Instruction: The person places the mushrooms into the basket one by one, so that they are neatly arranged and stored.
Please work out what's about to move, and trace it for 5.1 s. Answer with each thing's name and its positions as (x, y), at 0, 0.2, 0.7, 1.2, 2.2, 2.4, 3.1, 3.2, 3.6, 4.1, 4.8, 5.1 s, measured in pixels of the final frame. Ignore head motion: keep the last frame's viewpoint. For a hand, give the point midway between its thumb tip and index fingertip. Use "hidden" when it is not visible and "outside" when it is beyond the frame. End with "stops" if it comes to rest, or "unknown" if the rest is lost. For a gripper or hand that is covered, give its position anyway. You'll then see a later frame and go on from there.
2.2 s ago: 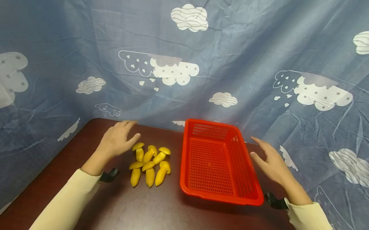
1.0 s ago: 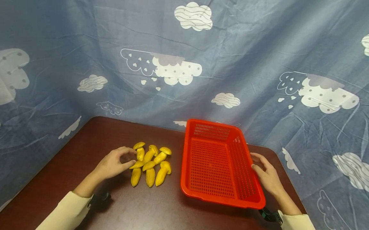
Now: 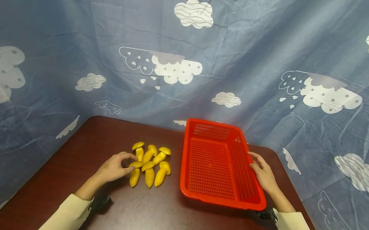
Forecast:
yellow mushroom: (135, 174) (135, 174) (135, 174) (135, 174) (134, 169) (135, 165) (149, 156) (152, 154) (162, 149) (180, 140) (200, 135) (205, 135)
left hand: (141, 166) (141, 167) (143, 166) (144, 166) (142, 159) (143, 157) (159, 148) (161, 146) (172, 140) (191, 132) (211, 128) (216, 128)

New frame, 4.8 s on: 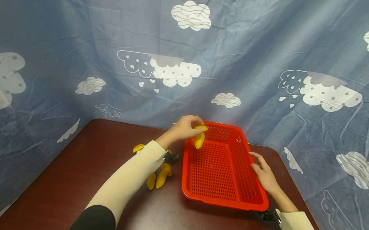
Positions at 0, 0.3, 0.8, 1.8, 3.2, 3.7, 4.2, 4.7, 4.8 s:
yellow mushroom: (200, 137) (205, 136) (209, 137) (204, 147) (199, 149) stops
left hand: (211, 129) (216, 129) (218, 131) (214, 142) (210, 145) (213, 142) (217, 136) stops

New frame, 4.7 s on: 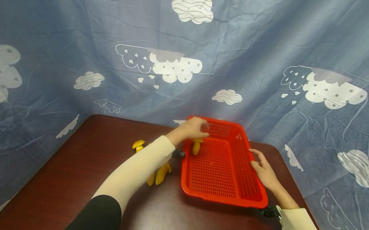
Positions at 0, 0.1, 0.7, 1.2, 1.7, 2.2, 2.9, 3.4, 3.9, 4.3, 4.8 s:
yellow mushroom: (163, 173) (163, 173) (163, 173) (163, 173) (163, 173) (163, 173) (162, 173) (163, 173) (165, 172) (164, 165) (164, 154)
left hand: (216, 133) (215, 133) (205, 139) (189, 145) (181, 158) (179, 167) (178, 171) (178, 170) (178, 167) (176, 158) (174, 145)

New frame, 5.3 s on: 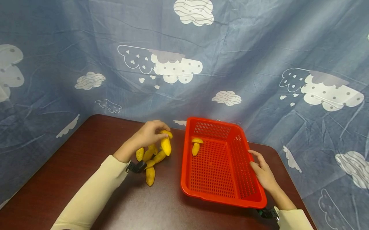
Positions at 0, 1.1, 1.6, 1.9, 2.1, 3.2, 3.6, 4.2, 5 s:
yellow mushroom: (165, 142) (183, 134) (193, 134) (199, 135) (202, 136) (211, 142) (213, 144) (212, 145) (213, 148)
left hand: (175, 134) (193, 125) (204, 126) (209, 126) (213, 128) (223, 136) (225, 139) (223, 140) (223, 144)

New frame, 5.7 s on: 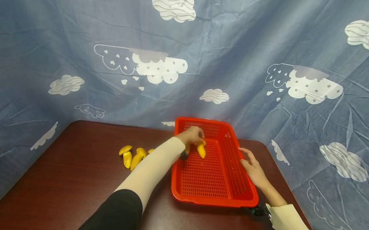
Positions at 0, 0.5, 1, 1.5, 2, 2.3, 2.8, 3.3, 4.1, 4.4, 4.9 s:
yellow mushroom: (151, 151) (151, 151) (151, 151) (151, 151) (151, 151) (151, 151) (151, 151) (151, 151) (151, 151) (141, 167) (139, 162)
left hand: (211, 142) (211, 140) (213, 138) (213, 135) (203, 133) (198, 133) (188, 137) (175, 141) (167, 155) stops

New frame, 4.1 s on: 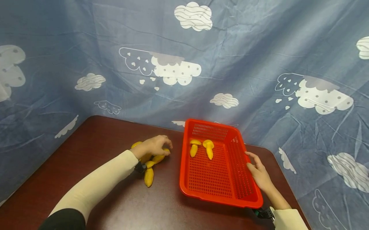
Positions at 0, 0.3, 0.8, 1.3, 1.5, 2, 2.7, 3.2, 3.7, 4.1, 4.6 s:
yellow mushroom: (160, 157) (161, 155) (160, 153) (162, 150) (162, 148) (165, 140) (169, 128) (173, 125) (186, 127) (195, 126) (207, 128)
left hand: (177, 153) (176, 154) (176, 154) (177, 150) (177, 148) (179, 140) (182, 126) (187, 122) (197, 121) (206, 120) (217, 122)

